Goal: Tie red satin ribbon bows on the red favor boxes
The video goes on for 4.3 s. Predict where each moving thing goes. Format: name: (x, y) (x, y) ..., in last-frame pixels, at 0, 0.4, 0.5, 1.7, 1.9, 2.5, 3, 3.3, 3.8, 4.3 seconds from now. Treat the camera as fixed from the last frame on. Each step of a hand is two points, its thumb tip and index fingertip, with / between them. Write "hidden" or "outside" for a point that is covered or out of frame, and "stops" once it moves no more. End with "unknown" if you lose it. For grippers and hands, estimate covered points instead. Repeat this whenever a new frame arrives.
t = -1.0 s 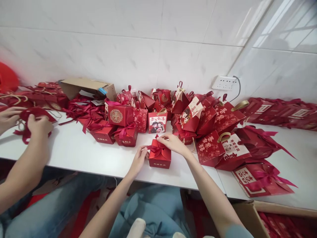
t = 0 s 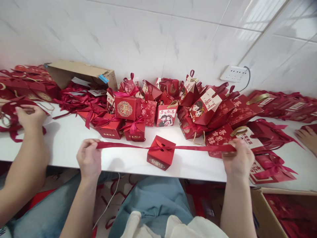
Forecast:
small red square favor box: (161, 153) (165, 155) (164, 155) (163, 155) (162, 156) (155, 151) (150, 152) (150, 152) stops
red satin ribbon: (162, 147) (164, 148) (164, 148) (164, 148) (164, 148) (156, 148) (150, 145) (152, 145) (150, 146) (151, 147)
left hand: (96, 143)/(93, 145) (165, 153)/(162, 150) (164, 153)/(161, 149) (159, 148)/(160, 150) (160, 150)/(159, 150) (141, 139)/(143, 139) (128, 137)/(130, 139) (113, 134)/(117, 140) (113, 142)/(119, 143) (106, 135)/(107, 136)
right hand: (237, 138)/(235, 142) (170, 147)/(167, 148) (167, 149)/(163, 150) (169, 147)/(169, 150) (168, 148)/(168, 150) (195, 142)/(194, 150) (207, 145)/(200, 141) (211, 145)/(210, 145) (188, 156)/(188, 155) (202, 147)/(200, 144)

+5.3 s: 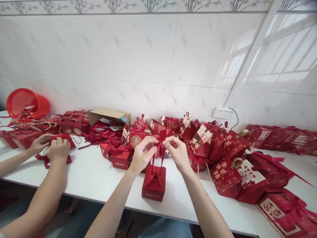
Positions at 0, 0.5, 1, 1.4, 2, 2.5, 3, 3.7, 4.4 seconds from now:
red satin ribbon: (161, 144) (161, 142) (157, 146) (158, 151) (159, 149) (157, 165) (157, 175) (156, 177) (156, 178)
left hand: (159, 148)/(159, 144) (162, 143)/(159, 146) (156, 140)/(154, 143) (162, 150)/(160, 150) (155, 150)/(155, 149) (134, 158)/(129, 164) (126, 174)/(123, 177) (148, 178)/(141, 185) (145, 177)/(139, 183)
right hand: (162, 141)/(164, 143) (159, 140)/(167, 137) (159, 153)/(156, 156) (160, 153)/(160, 150) (163, 144)/(166, 141) (188, 161)/(192, 160) (200, 182)/(205, 175) (168, 177)/(169, 186) (169, 178)/(173, 188)

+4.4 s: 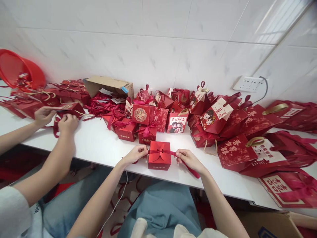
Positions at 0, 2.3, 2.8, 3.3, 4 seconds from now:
small red square favor box: (159, 156) (180, 166) (181, 159) (179, 161) (184, 174)
red satin ribbon: (160, 151) (182, 158) (178, 151) (177, 151) (184, 161)
left hand: (149, 151)/(143, 155) (171, 157)/(170, 157) (170, 149)/(164, 148) (169, 150)/(164, 149) (170, 160)/(167, 160)
right hand: (175, 152)/(178, 161) (199, 152)/(200, 151) (196, 142)/(198, 149) (195, 145)/(198, 151) (205, 170)/(201, 175)

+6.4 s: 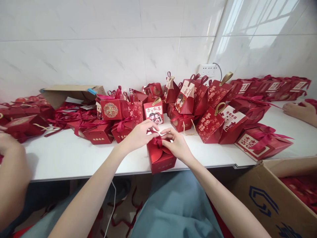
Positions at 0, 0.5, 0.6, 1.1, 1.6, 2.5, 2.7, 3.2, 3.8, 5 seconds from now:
red satin ribbon: (159, 139) (159, 141) (159, 141) (160, 142) (161, 144) (161, 146) (161, 146) (160, 147) (159, 148) (163, 148)
left hand: (157, 133)/(158, 132) (158, 145)/(158, 146) (160, 144)/(159, 147) (160, 144)/(161, 147) (160, 140)/(159, 149) (153, 141)/(153, 149) (151, 146)/(151, 147) (153, 148)/(151, 155) (150, 148)/(147, 155) (151, 151)/(163, 149)
right hand: (160, 141)/(161, 135) (162, 140)/(162, 137) (162, 140)/(162, 137) (162, 142)/(161, 140) (163, 147)/(164, 147) (174, 142)/(171, 144) (178, 142)/(175, 144) (165, 147)/(173, 155) (170, 147)/(176, 153) outside

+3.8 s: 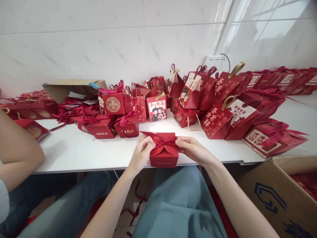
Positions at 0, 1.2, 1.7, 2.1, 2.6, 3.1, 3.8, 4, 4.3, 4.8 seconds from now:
left hand: (154, 143)/(150, 150) (155, 146)/(167, 144) (155, 146)/(167, 144) (154, 146)/(166, 145) (154, 146)/(166, 145) (154, 146)/(166, 145) (154, 146)/(167, 144) (154, 146)/(167, 144) (155, 142)/(155, 143) (155, 142)/(154, 145)

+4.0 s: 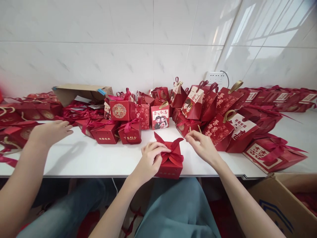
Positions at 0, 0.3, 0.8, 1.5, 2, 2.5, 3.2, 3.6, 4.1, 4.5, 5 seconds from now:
left hand: (158, 154)/(170, 153) (159, 150)/(159, 151) (159, 150)/(158, 153) (156, 151)/(153, 154) (156, 150)/(156, 149) (169, 154)/(170, 156) (170, 153)/(171, 156) (169, 153)/(175, 151) (162, 155)/(157, 156) (160, 154)/(157, 160) (163, 153)/(156, 160)
right hand: (186, 136)/(185, 141) (174, 158)/(185, 161) (177, 150)/(185, 160) (180, 151)/(185, 158) (186, 135)/(189, 142) (158, 141)/(158, 145) (187, 154)/(191, 160) (167, 136)/(170, 139) (178, 160)/(189, 163) (181, 150)/(188, 159) (183, 154)/(190, 159)

